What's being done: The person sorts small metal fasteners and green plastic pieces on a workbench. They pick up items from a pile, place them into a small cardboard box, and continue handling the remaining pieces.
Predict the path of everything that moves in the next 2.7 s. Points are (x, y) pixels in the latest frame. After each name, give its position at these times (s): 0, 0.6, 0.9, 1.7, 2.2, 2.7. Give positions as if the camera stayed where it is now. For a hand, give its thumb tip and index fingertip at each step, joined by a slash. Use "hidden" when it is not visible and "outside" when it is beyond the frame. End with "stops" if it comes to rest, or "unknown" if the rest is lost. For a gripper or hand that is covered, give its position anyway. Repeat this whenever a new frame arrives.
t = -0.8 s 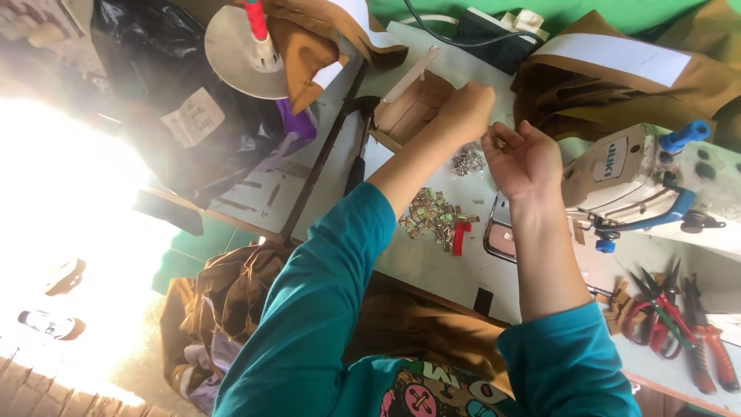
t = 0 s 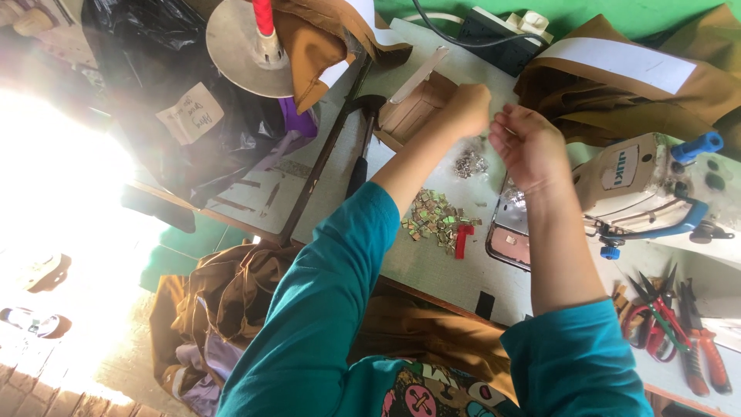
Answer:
clear bag of metal fasteners with red label: (440, 221) (440, 221) (440, 221) (440, 221) (429, 207) (447, 223)
left hand: (476, 118)/(478, 117) (452, 101)/(458, 105) (445, 135)/(441, 135) (420, 225)/(433, 227) (454, 227)/(463, 223) (459, 217)/(465, 211)
right hand: (512, 113)/(506, 106) (483, 125)/(486, 131) (475, 129)/(472, 112) (488, 143)/(484, 131) (472, 239)/(474, 235) (476, 250)/(473, 252)

